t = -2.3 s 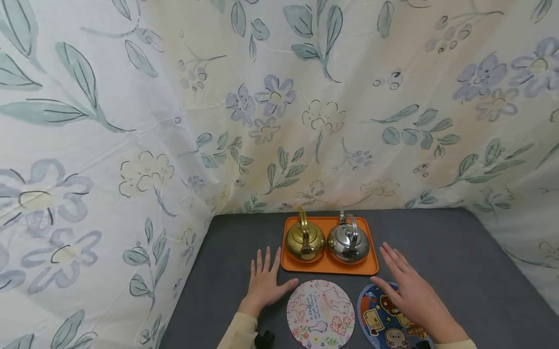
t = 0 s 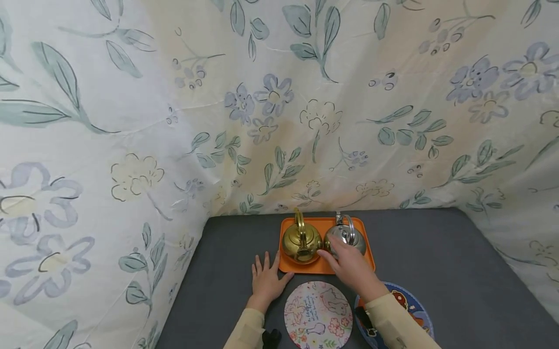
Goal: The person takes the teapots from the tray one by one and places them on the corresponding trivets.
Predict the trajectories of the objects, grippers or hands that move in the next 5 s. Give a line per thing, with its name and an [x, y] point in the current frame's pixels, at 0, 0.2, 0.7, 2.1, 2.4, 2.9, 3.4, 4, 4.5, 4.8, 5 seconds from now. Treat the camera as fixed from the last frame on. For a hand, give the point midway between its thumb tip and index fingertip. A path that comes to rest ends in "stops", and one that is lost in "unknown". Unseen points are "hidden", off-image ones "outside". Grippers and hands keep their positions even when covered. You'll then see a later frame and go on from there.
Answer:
gold metal teapot: [302, 242] [302, 242] [302, 242] [302, 242] [302, 242] [302, 241] [302, 241] [301, 243] [302, 245] [307, 250] [309, 254]
right hand: [324, 244] [320, 241] [312, 233] [300, 234] [299, 232] [301, 233] [302, 233] [303, 231] [311, 235] [316, 239] [318, 244]

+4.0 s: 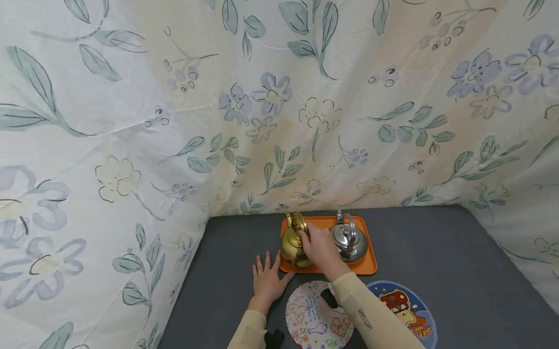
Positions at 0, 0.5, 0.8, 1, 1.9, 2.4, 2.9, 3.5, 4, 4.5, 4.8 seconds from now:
gold metal teapot: [300, 244] [302, 246] [306, 252] [308, 256] [317, 283] [320, 293] [320, 297] stops
right hand: [303, 232] [311, 236] [316, 241] [318, 246] [329, 275] [330, 286] [329, 290] [328, 289] [340, 252] [345, 235] [351, 224]

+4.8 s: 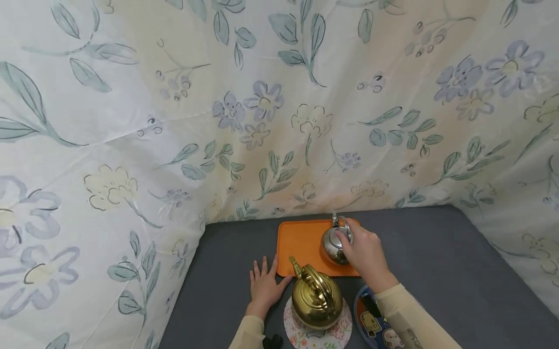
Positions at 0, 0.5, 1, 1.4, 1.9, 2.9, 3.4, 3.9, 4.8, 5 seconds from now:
silver metal teapot: [341, 243] [341, 243] [340, 244] [341, 243] [341, 244] [344, 251] [347, 255] [353, 267] [368, 285] [371, 287]
right hand: [343, 227] [345, 227] [344, 230] [346, 232] [350, 228] [357, 232] [361, 235] [368, 248] [383, 264] [386, 265]

